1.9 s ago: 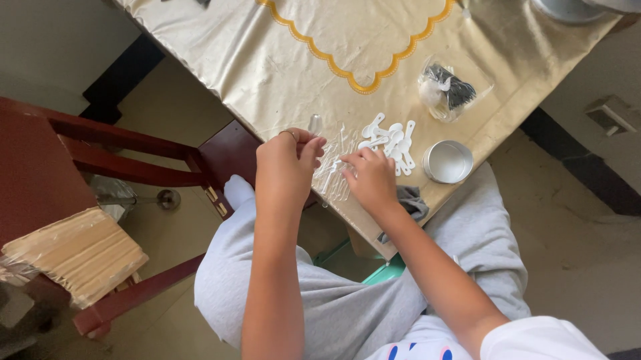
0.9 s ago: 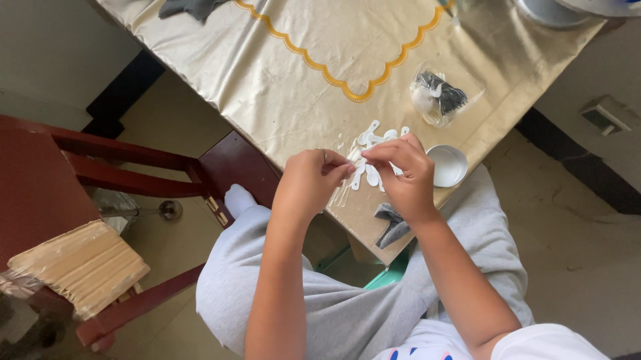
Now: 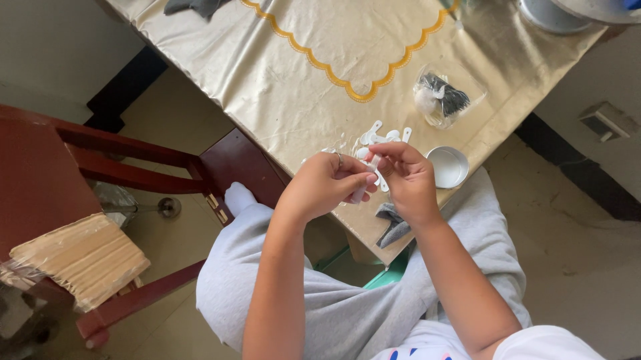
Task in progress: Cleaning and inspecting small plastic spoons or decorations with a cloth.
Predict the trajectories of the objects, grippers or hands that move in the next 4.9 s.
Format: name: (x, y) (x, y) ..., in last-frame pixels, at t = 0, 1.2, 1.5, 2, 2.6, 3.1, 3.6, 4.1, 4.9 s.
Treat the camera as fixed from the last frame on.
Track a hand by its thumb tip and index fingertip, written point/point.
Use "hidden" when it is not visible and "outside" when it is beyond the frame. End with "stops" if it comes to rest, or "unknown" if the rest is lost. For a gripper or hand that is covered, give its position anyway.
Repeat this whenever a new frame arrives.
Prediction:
small clear plastic tube: (362, 187) (279, 114) (296, 120) (355, 160) (361, 167) (362, 167) (356, 166) (353, 159) (353, 157)
left hand: (371, 176)/(373, 181) (274, 117)/(290, 108) (294, 121)/(306, 113) (358, 158)/(360, 153) (364, 169)/(369, 167) (364, 172)/(369, 169) (361, 169)/(362, 169) (355, 161)/(358, 160) (354, 159)/(358, 157)
right hand: (378, 159)/(374, 150) (332, 139)/(329, 130) (343, 114)/(340, 105) (370, 144)/(375, 133) (372, 154)/(373, 138) (372, 162)/(371, 139) (371, 153)/(362, 130) (357, 179)/(360, 162) (347, 167)/(357, 158)

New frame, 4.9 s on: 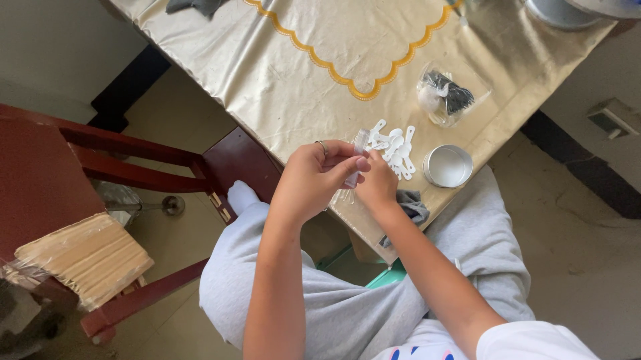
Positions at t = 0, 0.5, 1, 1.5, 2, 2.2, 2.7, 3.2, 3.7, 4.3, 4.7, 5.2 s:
small clear plastic tube: (357, 157) (355, 158) (337, 134) (337, 130) (342, 132) (344, 130) (365, 149) (380, 171) (379, 179) (375, 183) (377, 179) (386, 172)
left hand: (358, 159)/(362, 157) (359, 159)/(364, 157) (341, 136)/(343, 132) (341, 131)/(341, 126) (346, 134)/(347, 129) (346, 133)/(349, 126) (364, 148)/(372, 142) (379, 168)/(385, 167) (383, 185)/(386, 186) (380, 184)/(384, 186) (381, 180)/(385, 183) (387, 181)/(388, 180)
right hand: (350, 166)/(360, 156) (360, 159)/(366, 153) (365, 146)/(366, 130) (355, 156)/(356, 133) (359, 156)/(356, 131) (357, 157)/(352, 133) (378, 156)/(373, 145) (393, 145)/(394, 135) (390, 167)/(383, 154) (387, 166)/(378, 156) (388, 168)/(379, 162) (391, 161)/(387, 165)

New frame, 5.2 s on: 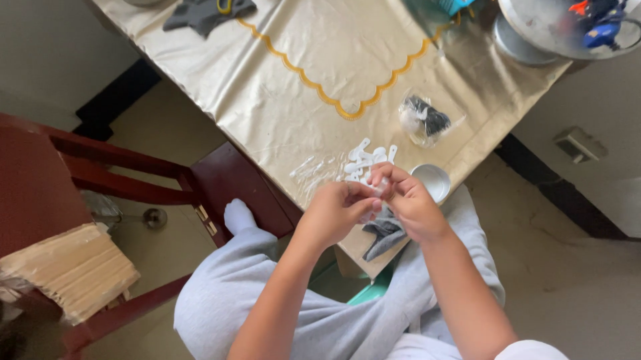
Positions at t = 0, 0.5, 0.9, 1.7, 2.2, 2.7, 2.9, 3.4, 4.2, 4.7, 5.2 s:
small clear plastic tube: (377, 195) (425, 190) hidden hidden hidden hidden hidden hidden hidden hidden hidden
left hand: (378, 204)/(379, 203) (366, 190)/(361, 177) (369, 193)/(363, 180) (370, 192)/(365, 179) (371, 195)/(367, 180) (372, 195)/(368, 180) (371, 194)/(367, 179) (370, 194)/(368, 180) (371, 193)/(368, 180) (371, 192)/(366, 178) (324, 178)/(316, 164)
right hand: (382, 185)/(378, 188) (433, 174)/(432, 173) (418, 179)/(424, 180) (417, 184)/(419, 178) (419, 184)/(420, 179) (423, 183)/(423, 179) (428, 190)/(424, 180) (419, 197)/(423, 184) (420, 194)/(421, 182) (427, 190)/(431, 180) (385, 184)/(386, 176)

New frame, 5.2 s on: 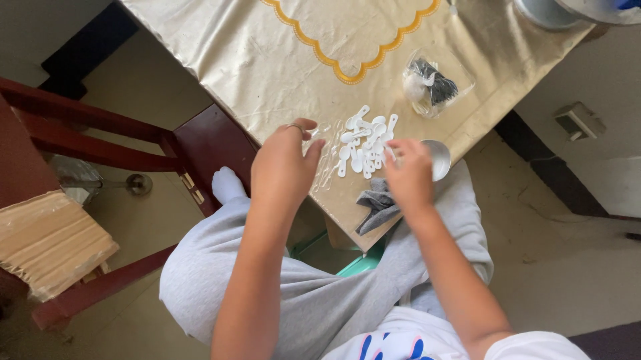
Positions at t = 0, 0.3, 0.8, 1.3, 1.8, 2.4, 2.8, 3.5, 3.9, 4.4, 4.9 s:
thin white swab stick: hidden hidden hidden hidden hidden hidden hidden (370, 157) (378, 157) (350, 125) (332, 114)
left hand: (325, 145)/(316, 129) (313, 141)/(304, 125) (319, 143)/(309, 127) (319, 142)/(309, 127) (322, 142)/(312, 126) (322, 142)/(312, 127) (328, 150)/(328, 136) (363, 158)/(360, 153) (376, 166)/(376, 156) (352, 142)/(351, 130) (333, 127)/(332, 115)
right hand: (388, 153)/(390, 145) (334, 159)/(344, 135) (338, 151)/(342, 134) (358, 155)/(362, 143) (372, 173)/(373, 156) (356, 167)/(365, 158) (368, 162)/(375, 155) (382, 145)/(380, 140) (389, 142)/(383, 141) (352, 155)/(356, 149) (342, 125)/(350, 108)

